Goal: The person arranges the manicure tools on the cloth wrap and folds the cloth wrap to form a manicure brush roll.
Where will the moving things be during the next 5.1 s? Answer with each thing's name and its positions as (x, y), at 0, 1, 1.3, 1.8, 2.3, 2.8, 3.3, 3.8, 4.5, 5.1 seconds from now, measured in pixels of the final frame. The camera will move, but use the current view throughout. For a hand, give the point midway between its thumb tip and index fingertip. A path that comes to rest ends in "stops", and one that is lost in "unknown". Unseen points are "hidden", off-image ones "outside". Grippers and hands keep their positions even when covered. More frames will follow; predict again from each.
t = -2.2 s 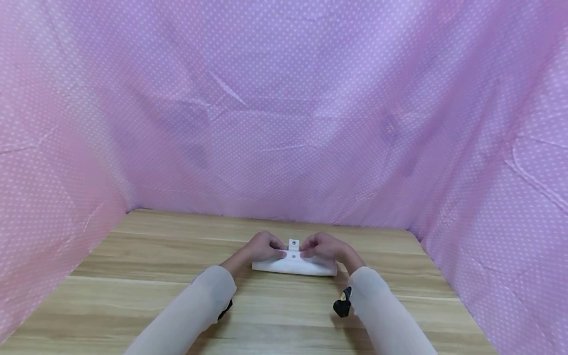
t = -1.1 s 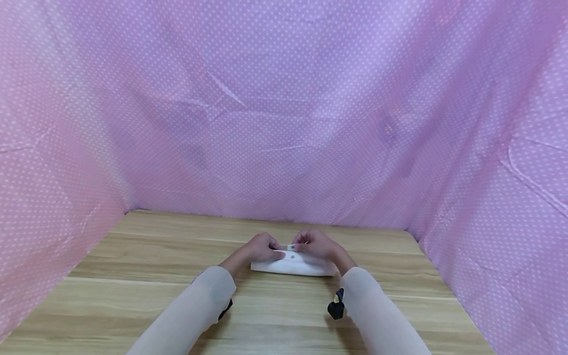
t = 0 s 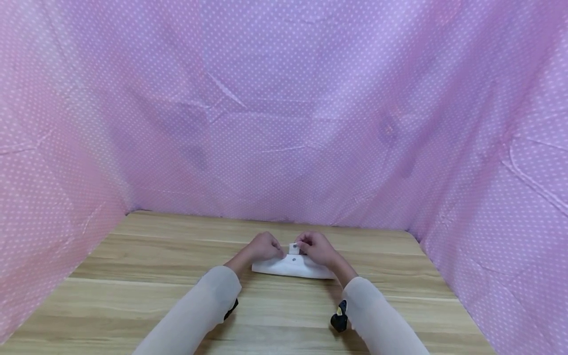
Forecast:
right hand: (295, 247) (293, 260) stops

